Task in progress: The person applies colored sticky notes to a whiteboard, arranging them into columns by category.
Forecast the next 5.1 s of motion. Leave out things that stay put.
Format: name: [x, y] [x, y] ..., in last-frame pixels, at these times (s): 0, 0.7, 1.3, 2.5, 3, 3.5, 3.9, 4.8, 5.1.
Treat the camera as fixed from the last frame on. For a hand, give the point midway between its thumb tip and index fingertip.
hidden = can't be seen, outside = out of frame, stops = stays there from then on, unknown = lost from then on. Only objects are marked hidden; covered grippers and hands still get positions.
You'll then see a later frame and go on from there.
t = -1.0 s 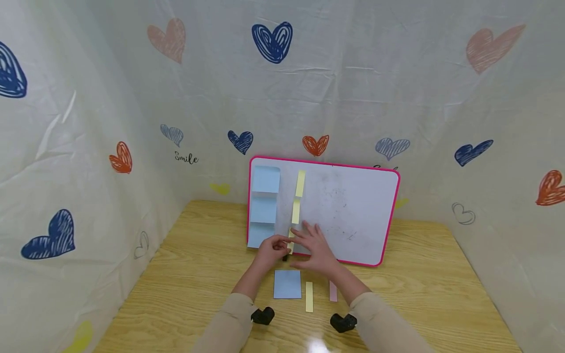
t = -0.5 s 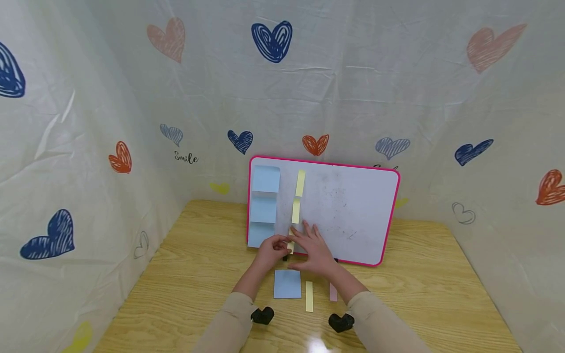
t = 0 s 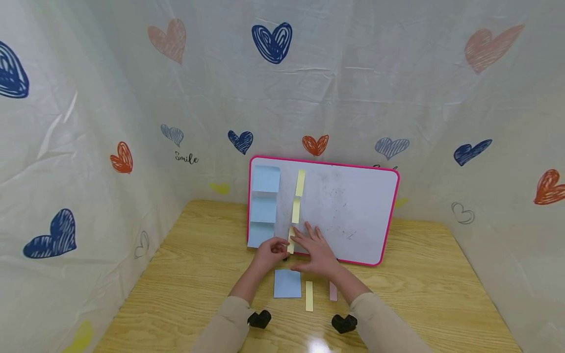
left hand: [287, 251] [291, 259] [307, 270] [327, 287] stops
right hand: [288, 255] [300, 261] [319, 277] [328, 285] [328, 288] [329, 292] stops

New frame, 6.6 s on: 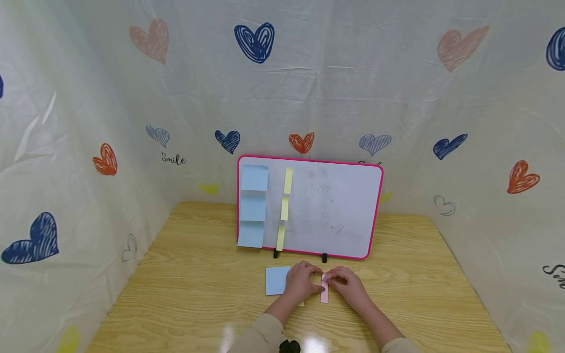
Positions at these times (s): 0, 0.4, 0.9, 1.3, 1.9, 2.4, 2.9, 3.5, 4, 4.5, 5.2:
pink sticky note strip: [325, 278] [327, 277] [327, 277] [327, 276] [327, 275] [328, 273] [332, 267] [328, 239] [320, 227] [317, 217] [313, 207]
left hand: [322, 284] [322, 285] [322, 285] [322, 286] [321, 287] [321, 287] [320, 284] [319, 256] [316, 236] [312, 222] [313, 212]
right hand: [325, 283] [327, 280] [328, 278] [328, 277] [328, 275] [331, 274] [333, 266] [326, 242] [319, 230] [312, 224] [307, 214]

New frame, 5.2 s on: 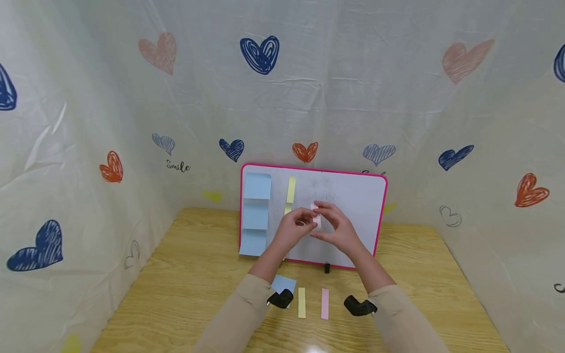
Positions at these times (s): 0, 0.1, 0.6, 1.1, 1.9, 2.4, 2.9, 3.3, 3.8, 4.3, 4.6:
pink sticky note strip: [316, 216] [316, 214] [315, 203] [312, 200] [309, 193] stops
left hand: [315, 221] [315, 219] [314, 212] [312, 205] [302, 203] [296, 208] [294, 210] [293, 212] [291, 213] [291, 215] [292, 220]
right hand: [310, 223] [312, 221] [316, 213] [311, 206] [308, 198] [308, 197] [306, 199] [306, 198] [307, 192] [308, 191] [312, 201]

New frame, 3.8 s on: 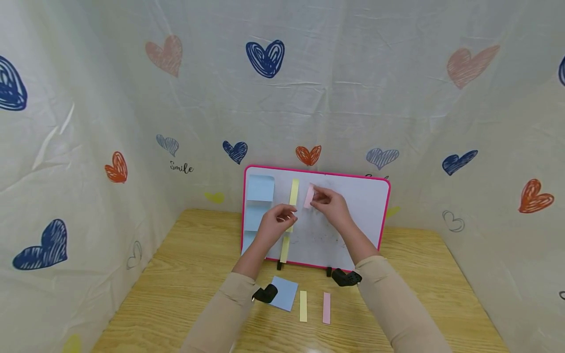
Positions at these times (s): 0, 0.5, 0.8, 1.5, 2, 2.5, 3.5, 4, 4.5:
left hand: [294, 215] [293, 218] [295, 223] [309, 249] [319, 271] [323, 292] [325, 310] stops
right hand: [310, 195] [311, 194] [315, 203] [321, 247] [324, 271] [327, 297] [324, 314] stops

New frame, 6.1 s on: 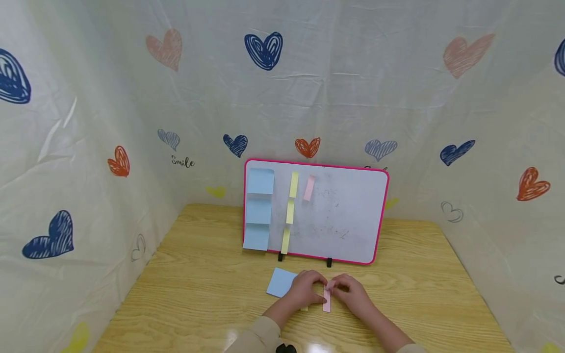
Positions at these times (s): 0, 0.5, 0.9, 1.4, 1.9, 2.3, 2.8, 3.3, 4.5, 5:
pink sticky note strip: [330, 285] [331, 284] [333, 281] [335, 279] [336, 278] [337, 277] [337, 278] [333, 270] [311, 223] [306, 215]
left hand: [326, 297] [326, 297] [326, 296] [326, 296] [325, 294] [326, 294] [324, 286] [320, 272] [297, 225] [293, 218]
right hand: [327, 292] [329, 288] [331, 286] [332, 284] [334, 282] [335, 281] [335, 282] [330, 274] [310, 232] [303, 224]

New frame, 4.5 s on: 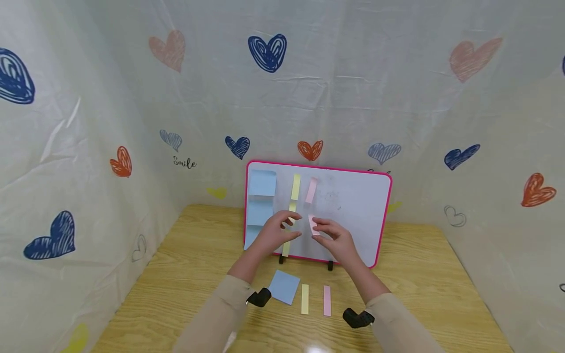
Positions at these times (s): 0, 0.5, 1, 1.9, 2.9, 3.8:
left hand: [298, 228] [294, 221] [294, 222] [294, 225] [305, 241] [314, 270]
right hand: [311, 234] [305, 226] [303, 226] [302, 225] [313, 240] [326, 274]

